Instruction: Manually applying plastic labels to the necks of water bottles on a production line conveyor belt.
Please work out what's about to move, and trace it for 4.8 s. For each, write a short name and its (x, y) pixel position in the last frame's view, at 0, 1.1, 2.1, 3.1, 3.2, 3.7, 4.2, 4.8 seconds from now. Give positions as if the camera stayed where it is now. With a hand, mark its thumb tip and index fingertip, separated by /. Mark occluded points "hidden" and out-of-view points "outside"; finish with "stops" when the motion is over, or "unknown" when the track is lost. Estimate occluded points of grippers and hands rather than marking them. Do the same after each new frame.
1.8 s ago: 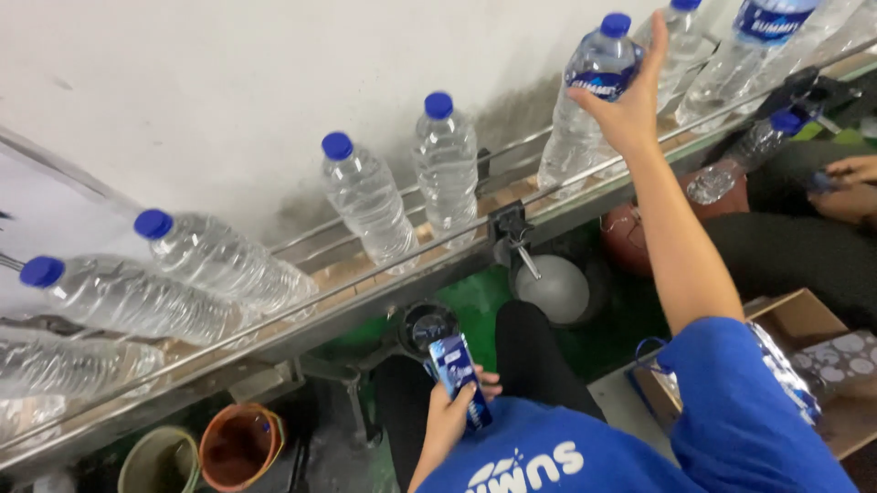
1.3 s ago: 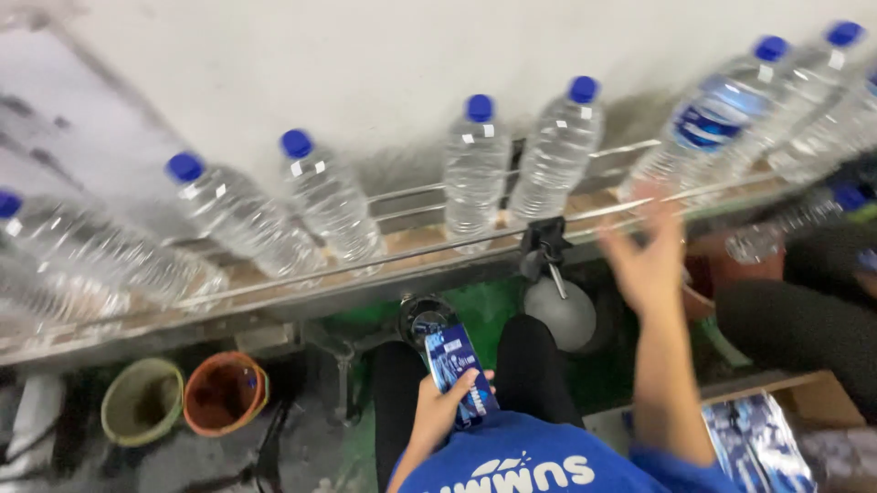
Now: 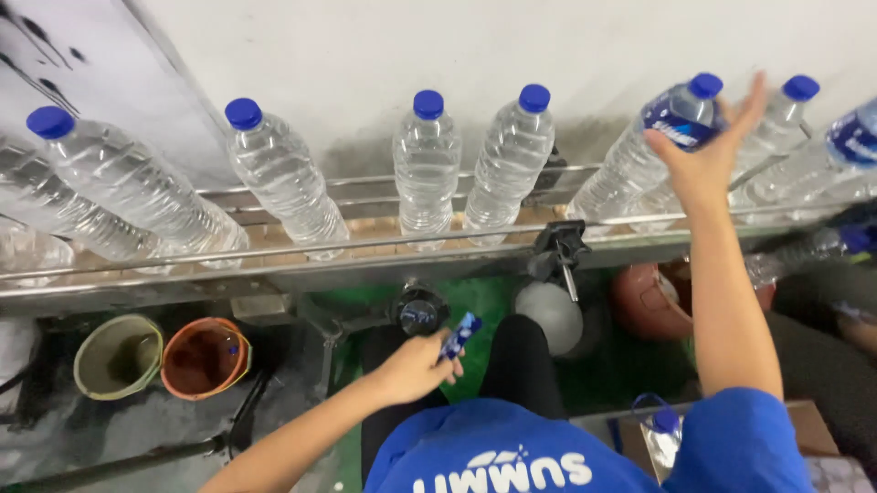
stack of blue plastic labels: (459, 337) (421, 319) (453, 335) (466, 343) (458, 342) (439, 320) (461, 341) (462, 352)
blue Summit sleeve label: (681, 122) (781, 140) (864, 133) hidden hidden hidden hidden hidden
blue Summit sleeve label: hidden hidden hidden hidden (833, 102) outside outside hidden
blue Summit sleeve label: hidden hidden hidden hidden hidden (490, 292) (671, 77) (705, 137)
left hand: (452, 361)/(460, 360) (436, 335)/(428, 338) (474, 337)/(475, 338) (483, 347)/(483, 347) (478, 348)/(469, 342) (459, 313)/(465, 314) (475, 333)/(483, 338) (477, 352)/(480, 342)
right hand: (652, 131)/(771, 77) (746, 145)/(871, 117) (799, 136)/outside unknown

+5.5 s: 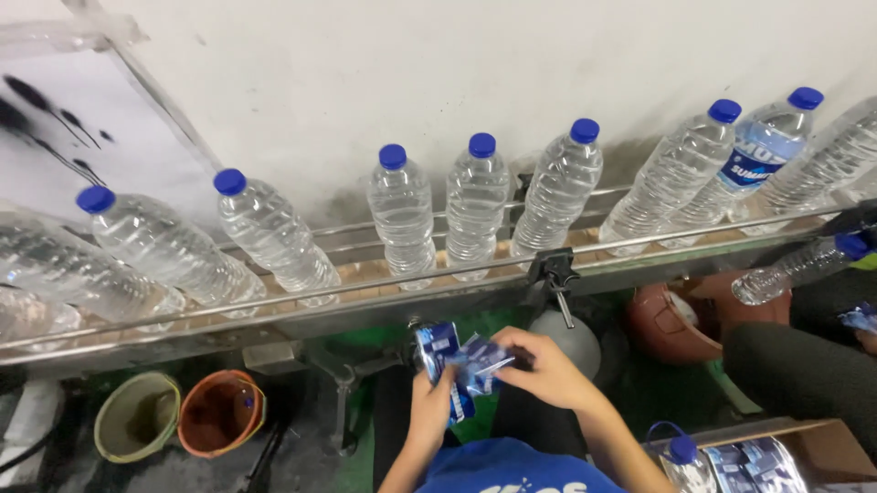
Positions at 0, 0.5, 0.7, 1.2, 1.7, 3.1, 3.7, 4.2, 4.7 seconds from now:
stack of blue plastic labels: (443, 367) (466, 395) (457, 405) (460, 402) (471, 402) (490, 384) (518, 399) (490, 406) (470, 410)
blue Summit sleeve label: (482, 362) (665, 116) (686, 135) (725, 132) (756, 145) outside outside outside hidden
blue Summit sleeve label: hidden hidden hidden hidden hidden hidden (769, 267) (712, 113) (737, 148)
left hand: (456, 361)/(467, 371) (479, 385)/(483, 394) (469, 391)/(472, 396) (472, 398)/(475, 394) (485, 404)/(483, 400) (511, 396)/(508, 388) (519, 393)/(531, 420) unknown
right hand: (499, 367)/(497, 355) (619, 135)/(653, 85) (635, 138)/(698, 80) (666, 150)/(784, 86) (701, 158)/(821, 103) (717, 175)/(813, 129) (607, 260)/(611, 240) (633, 143)/(695, 80) (668, 158)/(776, 99)

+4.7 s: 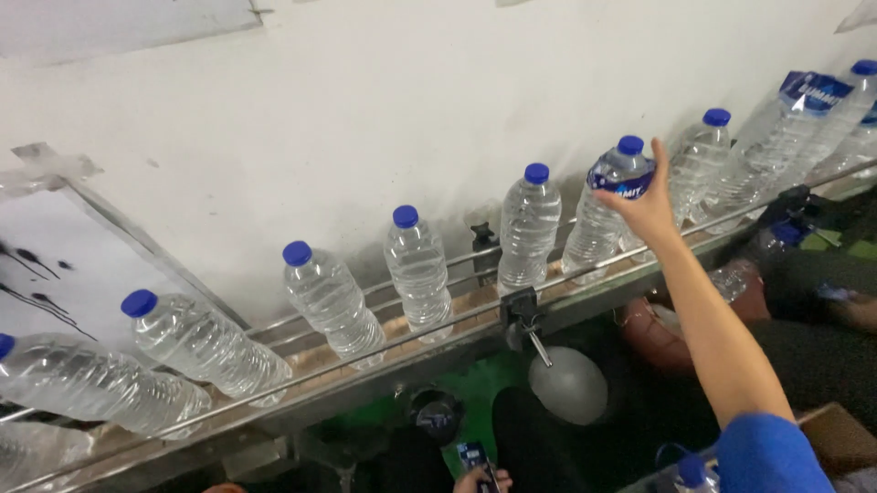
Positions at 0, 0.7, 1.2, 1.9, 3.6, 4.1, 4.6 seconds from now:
stack of blue plastic labels: (477, 464) (485, 465) (462, 414) (478, 446) (468, 479) (477, 479) (476, 474)
blue Summit sleeve label: (621, 178) (680, 161) (738, 138) (738, 138) hidden hidden hidden
blue Summit sleeve label: hidden hidden hidden (616, 162) hidden hidden (657, 208)
left hand: (481, 462)/(491, 462) (498, 463)/(501, 465) (471, 403)/(480, 401) (493, 449)/(505, 450) (479, 468)/(502, 477) (495, 478)/(506, 473) (498, 476)/(501, 478)
right hand: (594, 188)/(667, 126) (650, 177)/(733, 140) (492, 400)/(486, 358) (599, 176)/(637, 123) unknown

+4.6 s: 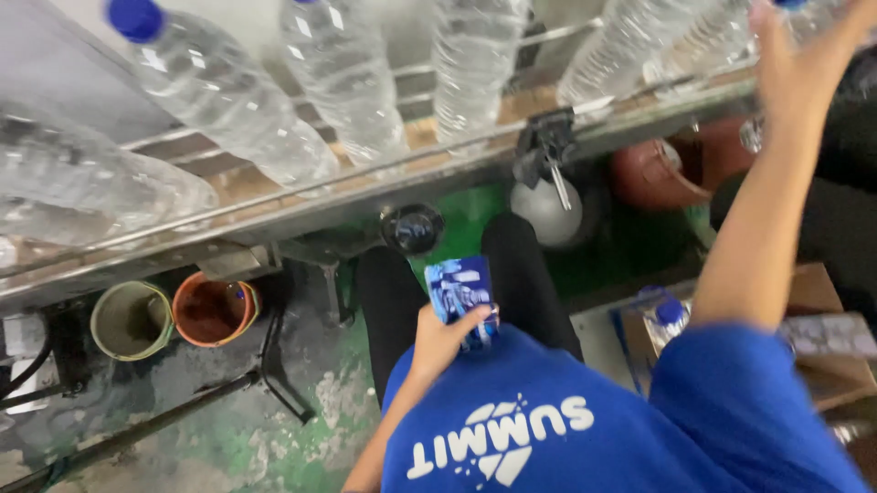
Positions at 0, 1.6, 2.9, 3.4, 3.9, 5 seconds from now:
stack of blue plastic labels: (462, 299) (488, 296) (502, 312) (483, 296) (486, 294) (466, 295)
left hand: (483, 303)/(485, 304) (505, 306)/(505, 301) (512, 320)/(510, 328) (495, 312)/(507, 303) (504, 305)/(503, 299) (475, 291)/(491, 306)

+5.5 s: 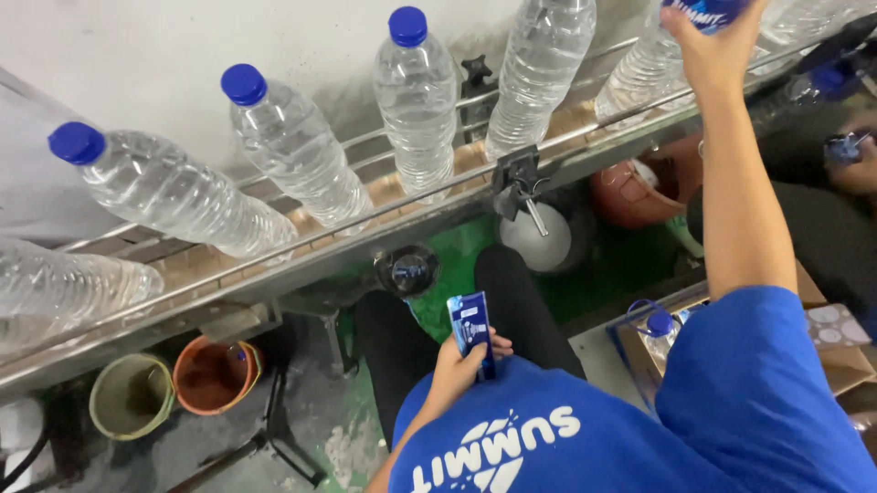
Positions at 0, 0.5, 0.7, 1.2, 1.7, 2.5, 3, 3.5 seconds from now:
stack of blue plastic labels: (471, 331) (480, 331) (469, 324) (464, 310) (479, 331) (478, 331) (450, 307) (511, 370)
blue Summit sleeve label: (706, 12) outside outside outside outside hidden hidden hidden
blue Summit sleeve label: hidden hidden hidden (515, 283) outside outside outside outside
blue Summit sleeve label: hidden hidden hidden hidden hidden hidden (480, 292) outside
left hand: (486, 345)/(493, 337) (494, 334)/(499, 332) (485, 328)/(494, 328) (471, 293)/(497, 304) (485, 325)/(503, 336) (493, 334)/(499, 333) (460, 298)/(479, 307) (523, 379)/(523, 372)
right hand: (671, 13)/outside outside (725, 6)/outside (502, 283)/(506, 267) outside (679, 17)/outside (501, 304)/(496, 293) outside

